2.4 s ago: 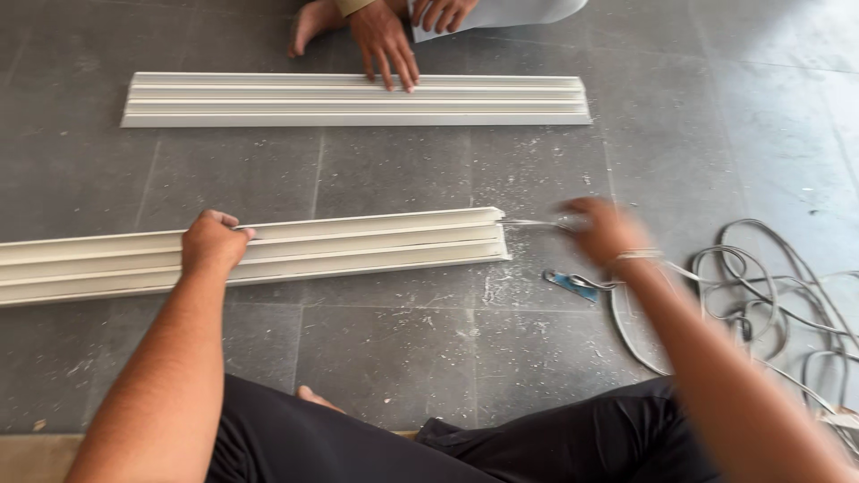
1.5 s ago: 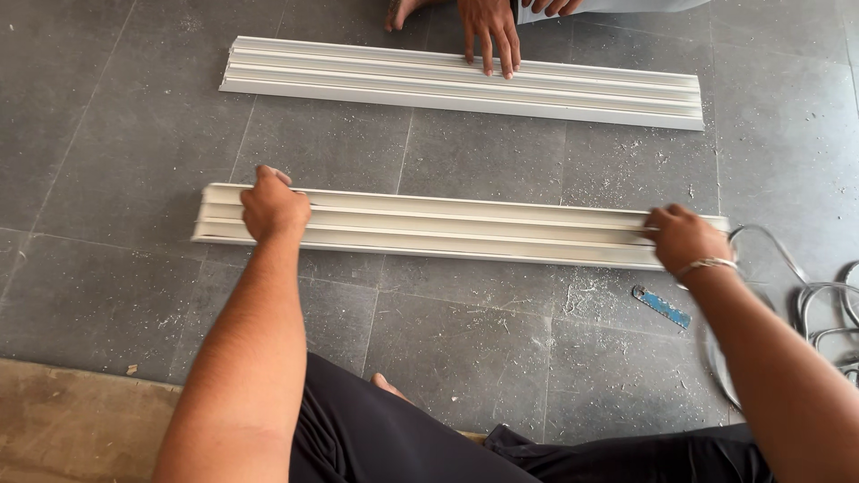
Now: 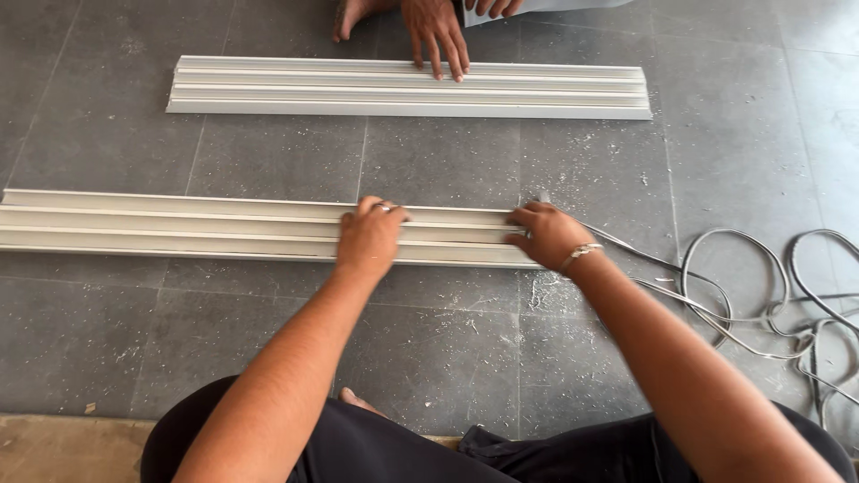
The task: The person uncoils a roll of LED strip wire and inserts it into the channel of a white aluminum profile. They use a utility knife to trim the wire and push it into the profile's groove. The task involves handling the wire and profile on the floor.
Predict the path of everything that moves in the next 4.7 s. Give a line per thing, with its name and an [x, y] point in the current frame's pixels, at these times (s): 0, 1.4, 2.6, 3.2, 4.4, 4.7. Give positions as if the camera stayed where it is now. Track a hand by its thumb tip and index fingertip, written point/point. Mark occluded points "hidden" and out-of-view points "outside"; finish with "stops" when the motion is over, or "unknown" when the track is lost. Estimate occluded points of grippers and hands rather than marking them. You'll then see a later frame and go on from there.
white grooved aluminum profile: [262, 228] [274, 233] [288, 233] [286, 236] [424, 234] [426, 234]
long grey strip wire: [758, 298] [809, 311] [793, 281] [738, 228] [607, 216] [588, 218]
left hand: [403, 227]/[408, 216] [386, 227]/[392, 221] [385, 228]/[393, 220] [355, 222]/[352, 204] [131, 204]/[113, 217] [173, 216]/[169, 208]
right hand: [507, 236]/[513, 224] [573, 206]/[567, 199] [820, 250]/[835, 258] [510, 228]/[497, 215] [419, 227]/[426, 219] [421, 227]/[428, 219]

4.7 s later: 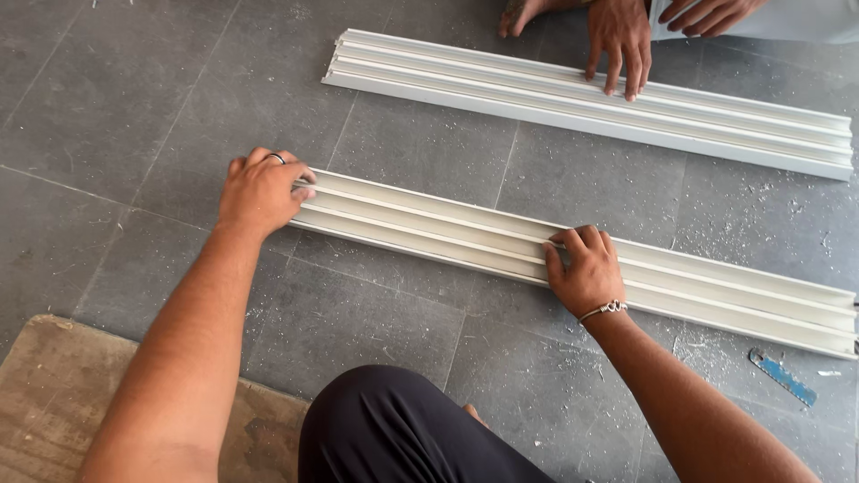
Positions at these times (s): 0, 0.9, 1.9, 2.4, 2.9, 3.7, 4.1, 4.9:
white grooved aluminum profile: [557, 258] [539, 252] [347, 223] [351, 227] [340, 222] [405, 246] [411, 254] [435, 261]
long grey strip wire: [855, 306] outside outside [858, 348] outside outside stops
small blue blade: [782, 377] [782, 377] [782, 377] [782, 377] [757, 369] [719, 358] [733, 346] [691, 330]
left hand: [309, 187]/[305, 178] [446, 228]/[424, 187] [505, 283]/[509, 238] [506, 283]/[509, 239] [500, 263]/[515, 235] [540, 291]/[541, 253] [609, 300]/[603, 269] [652, 334]/[659, 321]
right hand: [549, 248]/[557, 241] [678, 278]/[667, 266] [610, 273]/[608, 270] [648, 281]/[641, 276] [669, 281]/[663, 270] [710, 364]/[714, 353] [708, 346]/[702, 333] [680, 341]/[662, 326]

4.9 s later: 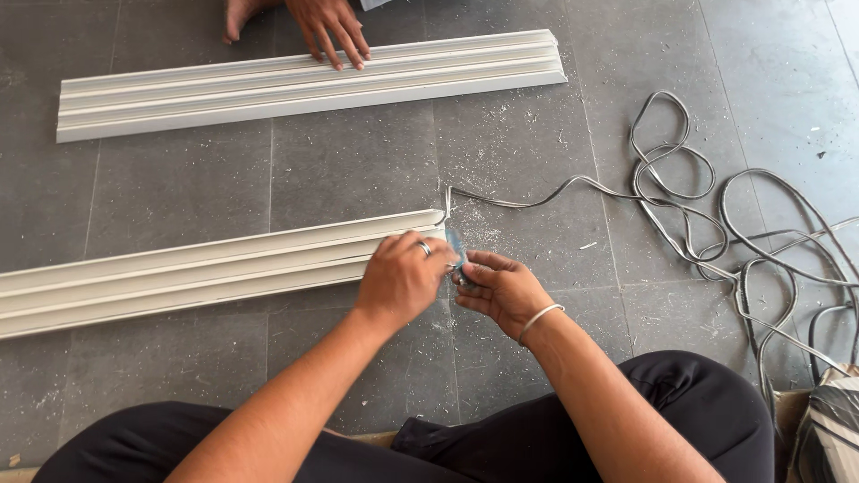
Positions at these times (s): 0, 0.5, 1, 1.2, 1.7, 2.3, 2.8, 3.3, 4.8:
white grooved aluminum profile: [201, 275] [225, 267] [230, 265] [224, 264] [215, 265] [214, 265] [213, 264] [217, 264] outside
long grey strip wire: [711, 241] [714, 242] [712, 241] [712, 243] [714, 246] [713, 249] [715, 250] [718, 250] [719, 210]
small blue blade: [456, 251] [449, 233] [442, 241] [447, 226] [444, 243] [445, 242] [446, 241] [458, 235] hidden
left hand: [444, 265]/[446, 251] [447, 235]/[443, 230] [445, 230]/[438, 226] [444, 232]/[439, 229] [445, 230]/[440, 227] [447, 231]/[441, 228] [449, 231]/[443, 228] [447, 220]/[441, 217] unknown
right hand: [472, 262]/[466, 254] [451, 255]/[451, 238] [440, 255]/[446, 234] [442, 254]/[449, 235] [442, 251]/[447, 230] [442, 254]/[450, 234] [445, 252]/[452, 234] [456, 259]/[465, 238] [446, 236]/[484, 180]

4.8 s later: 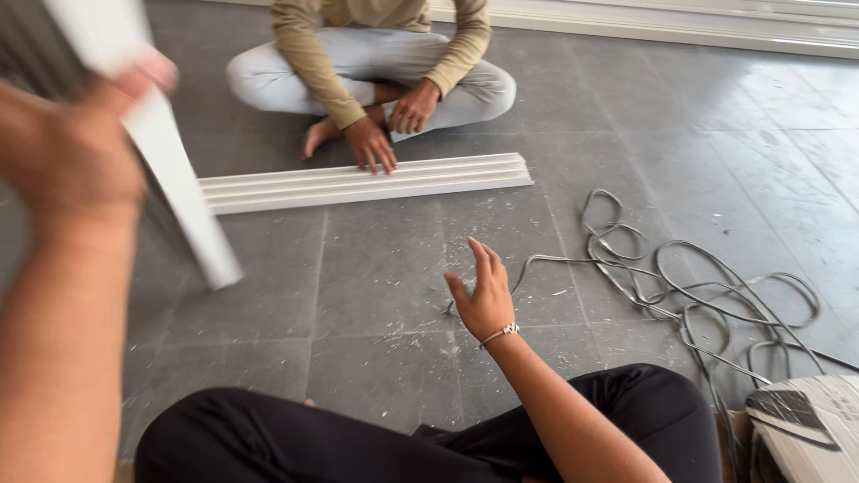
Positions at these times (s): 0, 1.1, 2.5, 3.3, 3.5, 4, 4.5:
white grooved aluminum profile: [127, 101] [222, 293] [247, 304] [268, 304] [270, 306] [270, 306] [255, 312]
long grey strip wire: [685, 288] [685, 288] [636, 293] [628, 284] [629, 285] [631, 284] [636, 287]
left hand: [150, 96]/[48, 43] [319, 316]/[289, 281] [420, 325]/[424, 317] [429, 307]/[436, 310] [424, 311]/[434, 314] [421, 312]/[429, 315] [402, 309]/[401, 314]
right hand: [448, 278]/[473, 239] [380, 303]/[358, 265] [439, 322]/[439, 318] [455, 313]/[452, 308] [453, 318]/[449, 313] [441, 322]/[442, 317] [441, 312]/[445, 310]

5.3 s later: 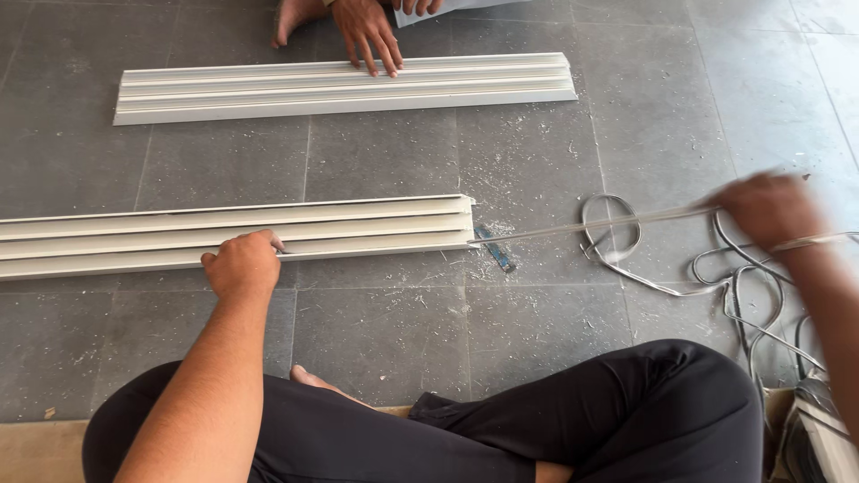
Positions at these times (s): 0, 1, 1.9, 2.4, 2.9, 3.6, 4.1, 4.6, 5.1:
white grooved aluminum profile: [221, 237] [211, 237] [407, 207] [341, 200] [225, 195] [247, 202] [272, 218] [362, 216] [380, 215]
long grey strip wire: [718, 268] [691, 247] [706, 231] [699, 253] [730, 270] [738, 268] [625, 231] [609, 212] [613, 211]
left hand: [270, 252]/[279, 253] [288, 246]/[272, 229] [204, 228]/[180, 214] [208, 215]/[174, 184] [351, 229]/[356, 222] [358, 234]/[355, 228] [330, 221]/[323, 219] [144, 249]/[130, 259] [115, 248]/[107, 258]
right hand: [707, 205]/[694, 200] [437, 242]/[436, 235] [611, 230]/[624, 224] [573, 230]/[571, 222] [523, 243]/[523, 236] [498, 238]/[500, 231] [415, 244]/[412, 225] [498, 226]/[496, 220] [522, 228]/[522, 226]

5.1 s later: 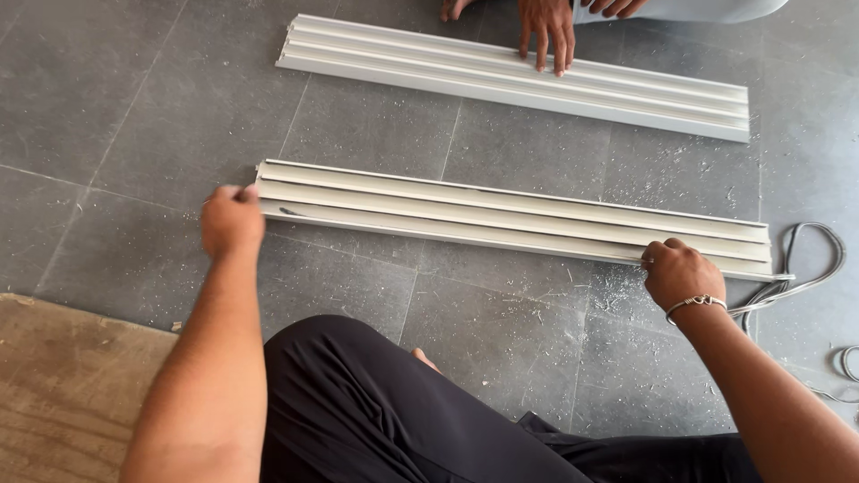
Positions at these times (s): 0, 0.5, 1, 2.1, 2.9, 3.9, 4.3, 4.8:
white grooved aluminum profile: [510, 217] [507, 218] [510, 219] [348, 189] [353, 190] [334, 187] [358, 195] [363, 197]
long grey strip wire: [799, 284] [802, 300] [788, 288] outside [685, 261] outside outside outside
small blue blade: [678, 295] [678, 295] [678, 295] [678, 295] [678, 295] [678, 295] [678, 295] [713, 298]
left hand: [255, 187]/[244, 193] [282, 205]/[269, 208] [225, 201]/[206, 206] [413, 230]/[411, 229] [445, 226]/[453, 205] [447, 221]/[446, 215] [434, 230]/[440, 213] [429, 232]/[435, 212]
right hand: [649, 267]/[647, 263] [646, 263]/[645, 262] [642, 263]/[646, 264] [496, 255]/[487, 247] [599, 271]/[596, 270] [699, 284]/[701, 282] [654, 302]/[667, 305] [648, 293]/[665, 293]

